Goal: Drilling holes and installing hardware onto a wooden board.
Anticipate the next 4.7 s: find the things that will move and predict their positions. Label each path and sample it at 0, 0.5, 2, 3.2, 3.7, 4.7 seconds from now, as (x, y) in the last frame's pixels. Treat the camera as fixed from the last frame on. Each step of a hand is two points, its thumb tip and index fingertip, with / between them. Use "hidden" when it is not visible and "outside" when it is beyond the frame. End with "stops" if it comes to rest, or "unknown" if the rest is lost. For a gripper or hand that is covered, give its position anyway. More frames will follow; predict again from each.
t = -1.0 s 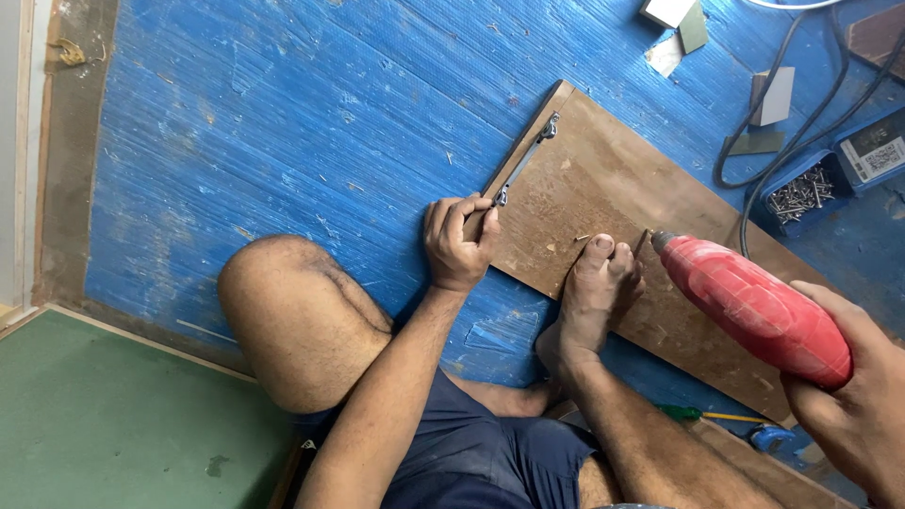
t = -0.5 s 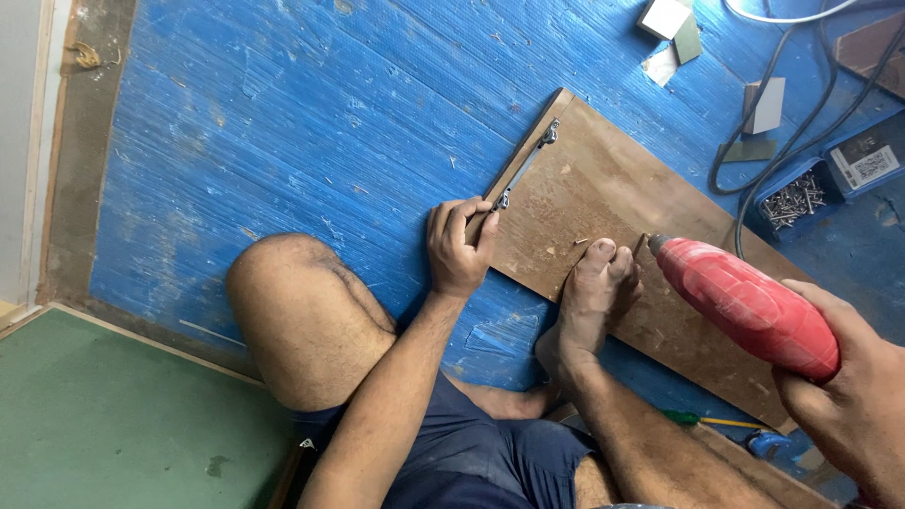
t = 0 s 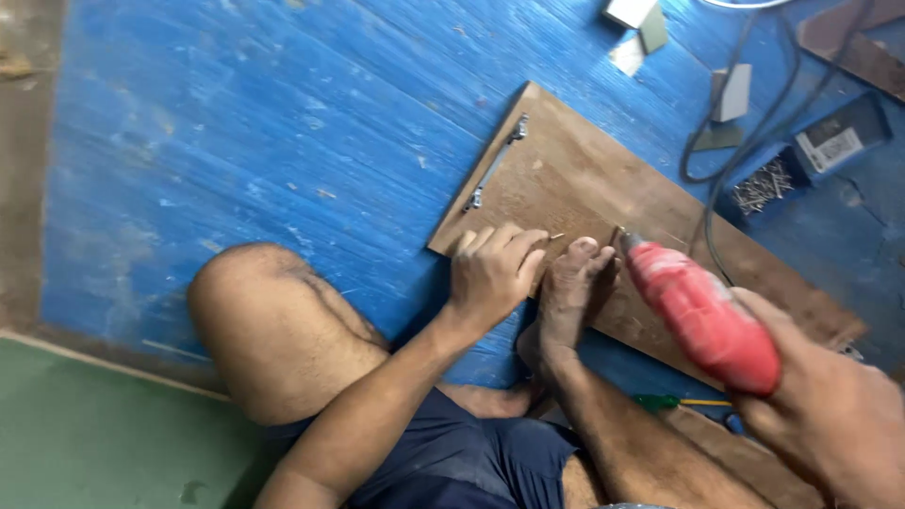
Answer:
red electric drill: (699, 314) (691, 334) (609, 331) (580, 318) (568, 313) (560, 291)
small metal screw: (556, 236) hidden (494, 231) (490, 225) (492, 227) (466, 219)
left hand: (545, 254)/(543, 238) (559, 265)/(554, 259) (487, 233)/(506, 222) (483, 226)/(507, 217) (484, 228)/(508, 216) (592, 363)/(582, 308)
right hand: (733, 376)/(749, 289) (718, 399)/(735, 317) (682, 393)/(656, 297) (647, 386)/(621, 282) (637, 390)/(606, 273) (655, 401)/(639, 272)

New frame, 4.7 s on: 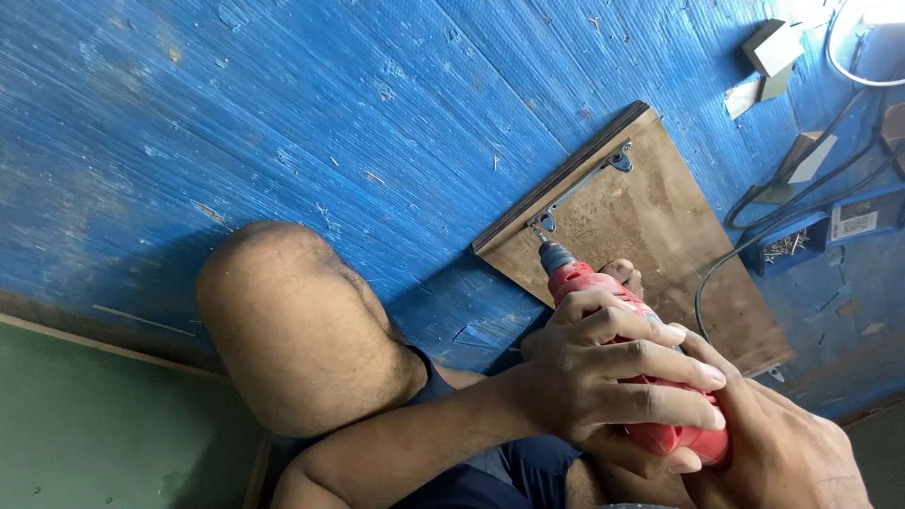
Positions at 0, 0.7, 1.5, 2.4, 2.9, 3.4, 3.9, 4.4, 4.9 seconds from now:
red electric drill: (625, 339) (631, 347) (620, 339) (610, 337) (628, 340) (628, 358) (673, 398) outside (837, 309)
small metal screw: (534, 229) (530, 237) (512, 238) (504, 247) (500, 250) (500, 250) hidden hidden hidden
left hand: (704, 468)/(714, 414) (708, 474)/(717, 411) (678, 454)/(684, 387) (663, 437)/(667, 380) (671, 436)/(673, 364) (661, 410)/(648, 367) (623, 375)/(632, 321) (605, 228)/(618, 178) (621, 215)/(625, 182)
right hand: (678, 453)/(690, 326) (697, 430)/(707, 323) (693, 414)/(696, 304) (683, 398)/(669, 301) (707, 382)/(689, 296) (697, 349)/(664, 285) (807, 435)/(720, 338) outside (827, 362)/(878, 328)

